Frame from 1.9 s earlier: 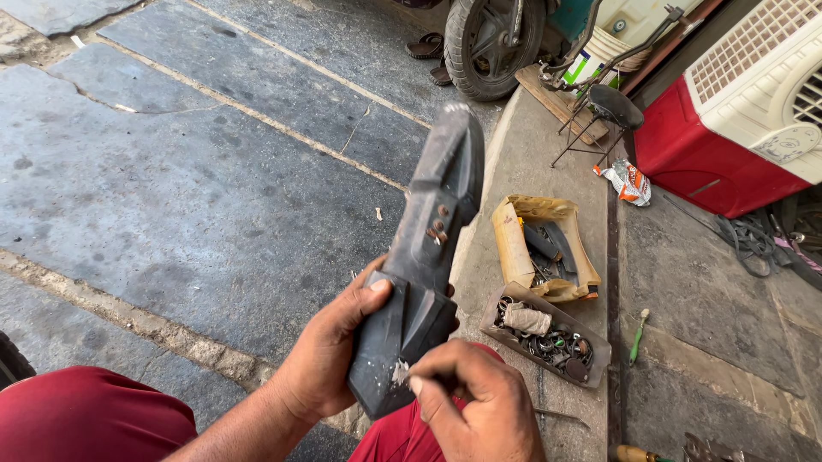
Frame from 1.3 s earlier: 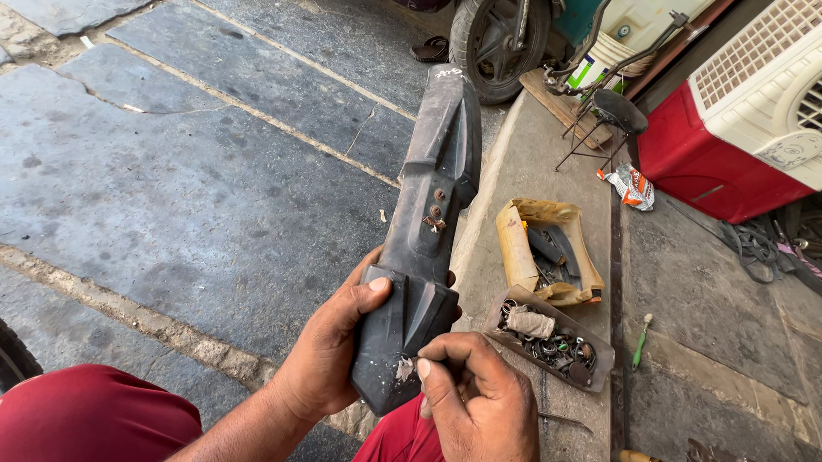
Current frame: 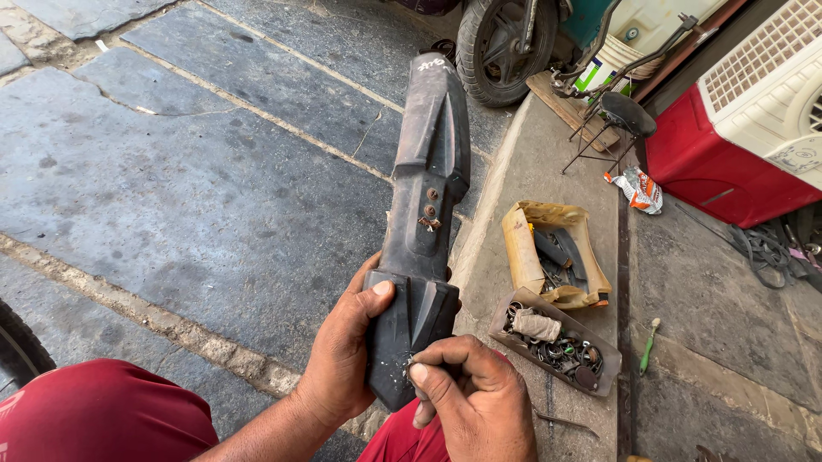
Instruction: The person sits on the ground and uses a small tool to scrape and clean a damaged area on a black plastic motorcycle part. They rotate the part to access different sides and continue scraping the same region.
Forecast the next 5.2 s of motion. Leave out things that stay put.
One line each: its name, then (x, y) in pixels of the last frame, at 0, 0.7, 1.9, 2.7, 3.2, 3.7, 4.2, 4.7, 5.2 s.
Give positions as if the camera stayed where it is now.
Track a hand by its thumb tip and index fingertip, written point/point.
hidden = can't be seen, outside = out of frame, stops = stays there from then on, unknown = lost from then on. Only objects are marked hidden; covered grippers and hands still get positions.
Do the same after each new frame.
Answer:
long black plastic motorcycle cover: (417, 236) (418, 224) (430, 245) (436, 250) (430, 266) (443, 277) (444, 262) (439, 259) (439, 232)
small metal scraper blade: (411, 366) (420, 346) (417, 356) (423, 352) (410, 362) (414, 380) (427, 360) (418, 360) (457, 364)
left hand: (381, 286)/(402, 251) (380, 271)/(410, 235) (397, 281)/(421, 251) (406, 279)/(432, 259) (404, 291)/(425, 269) (414, 302)/(435, 281) (412, 291)/(437, 268) (407, 288)/(432, 262) (425, 300)/(423, 243)
right hand: (417, 367)/(420, 366) (431, 347)/(430, 334) (425, 352)/(425, 344) (429, 350)/(430, 343) (417, 357)/(418, 349) (424, 377)/(421, 371) (436, 360)/(438, 348) (425, 363)/(427, 347) (465, 368)/(465, 325)

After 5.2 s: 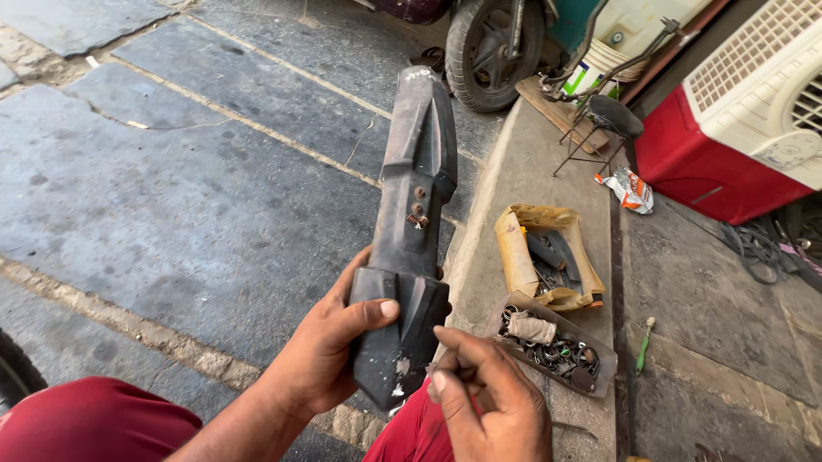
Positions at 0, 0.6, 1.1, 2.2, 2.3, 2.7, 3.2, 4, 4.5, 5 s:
small metal scraper blade: (432, 373) (412, 347) (408, 352) (417, 364) (416, 363) (412, 354) (403, 352) (412, 343) (407, 350) (401, 362)
left hand: (390, 306)/(394, 248) (389, 294)/(387, 248) (385, 295)/(382, 252) (397, 298)/(385, 256) (397, 295)/(384, 254) (392, 290)/(386, 253) (394, 283)/(388, 252) (391, 280)/(383, 249) (391, 285)/(382, 253) (395, 294)/(389, 260)
right hand: (440, 378)/(439, 333) (416, 358)/(419, 324) (414, 353)/(411, 346) (424, 363)/(423, 358) (424, 362)/(421, 359) (419, 358)/(418, 353) (409, 352)/(410, 347) (416, 346)/(416, 344) (411, 352)/(410, 347) (409, 362)/(410, 349)

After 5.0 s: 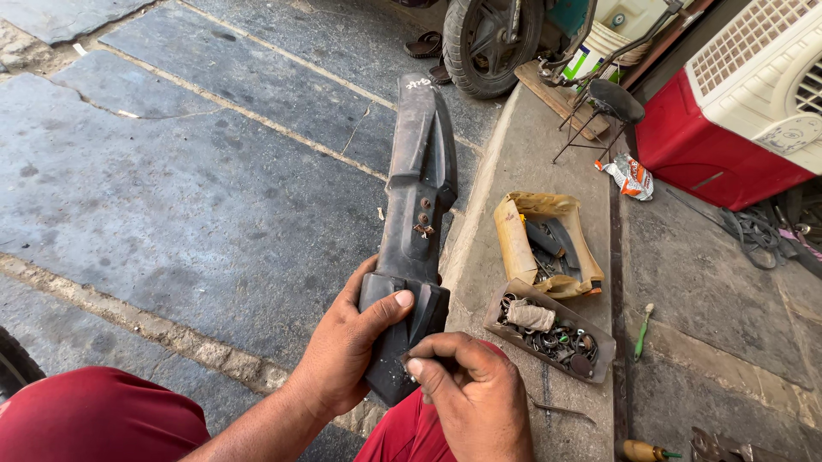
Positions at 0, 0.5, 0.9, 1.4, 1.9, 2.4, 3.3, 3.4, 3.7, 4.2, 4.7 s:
long black plastic motorcycle cover: (411, 241) (396, 227) (396, 229) (394, 227) (391, 225) (389, 228) (388, 221) (387, 224) (391, 223) (382, 216) (383, 212)
small metal scraper blade: (407, 363) (417, 346) (413, 349) (418, 349) (419, 348) (413, 350) (419, 345) (419, 346) (420, 346) hidden hidden
left hand: (403, 295)/(392, 258) (390, 281)/(383, 244) (389, 283)/(380, 248) (389, 282)/(375, 246) (387, 283)/(374, 244) (387, 287)/(369, 252) (388, 281)/(372, 245) (388, 281)/(373, 246) (390, 282)/(376, 247) (378, 274)/(370, 234) (370, 273)/(378, 233)
right hand: (416, 364)/(416, 350) (422, 351)/(422, 343) (417, 351)/(416, 351) (422, 353)/(420, 349) (424, 353)/(423, 348) (417, 352)/(415, 350) (424, 347)/(420, 345) (424, 349)/(421, 345) (423, 352)/(419, 348) (420, 397)/(425, 390) (377, 388)/(378, 377)

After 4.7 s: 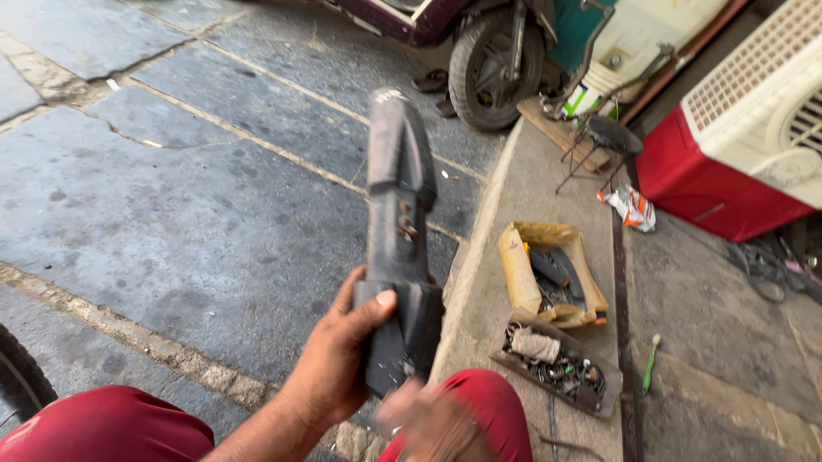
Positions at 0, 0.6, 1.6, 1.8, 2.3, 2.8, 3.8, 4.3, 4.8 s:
long black plastic motorcycle cover: (397, 244) (373, 241) (390, 407) (386, 422) (425, 419) outside outside stops
small metal scraper blade: hidden hidden hidden hidden hidden outside outside (524, 455) (524, 456)
left hand: (386, 297)/(392, 262) (369, 280)/(376, 263) (422, 432)/(370, 420) outside/(384, 405) outside/(478, 430) outside/(491, 412) outside/(487, 409) stops
right hand: (389, 401)/(390, 392) (380, 394)/(380, 372) (565, 424)/(544, 435) (570, 433)/(549, 436) outside outside outside/(515, 453) (528, 452)/(525, 445) (527, 452)/(522, 445)

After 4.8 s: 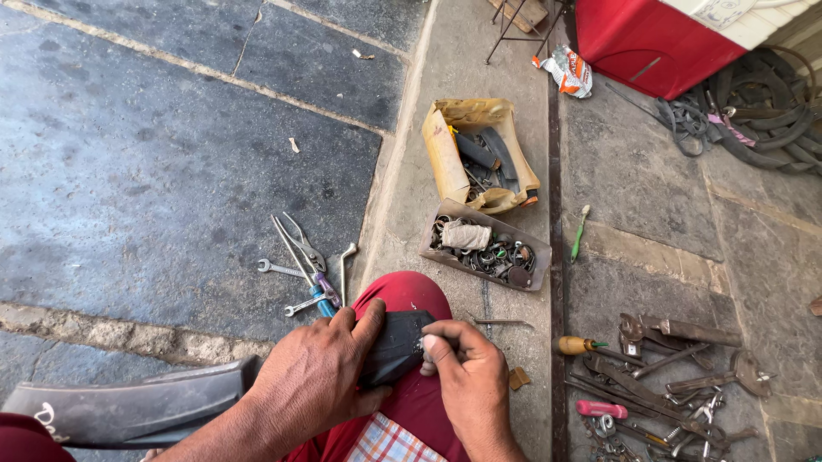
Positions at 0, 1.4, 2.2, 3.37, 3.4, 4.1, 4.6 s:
small metal scraper blade: (424, 341) (432, 343) (413, 348) (423, 337) (422, 338) (423, 337) (445, 375)
right hand: (427, 338)/(422, 332) (435, 340)/(429, 332) (419, 347)/(418, 342) (426, 336)/(422, 333) (426, 336)/(422, 333) (426, 337)/(421, 333) (452, 367)/(439, 360)

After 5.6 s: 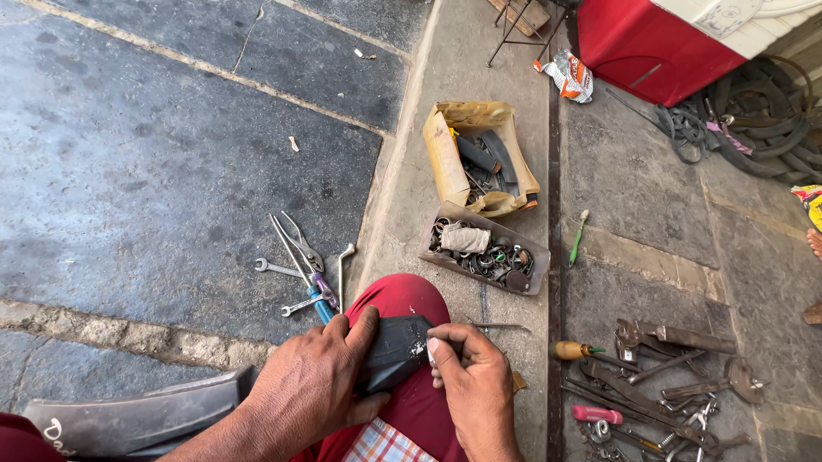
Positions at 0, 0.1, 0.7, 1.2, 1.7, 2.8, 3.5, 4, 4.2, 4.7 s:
small metal scraper blade: (430, 350) (425, 352) (423, 353) (422, 350) (412, 353) (420, 342) (423, 337) (417, 341) (409, 350) (424, 337)
right hand: (432, 343)/(429, 337) (427, 345)/(423, 337) (428, 343)/(424, 336) (424, 343)/(420, 340) (416, 348)/(414, 342) (426, 340)/(420, 337) (428, 335)/(425, 331) (422, 337)/(419, 332) (414, 345)/(413, 338) (428, 335)/(423, 333)

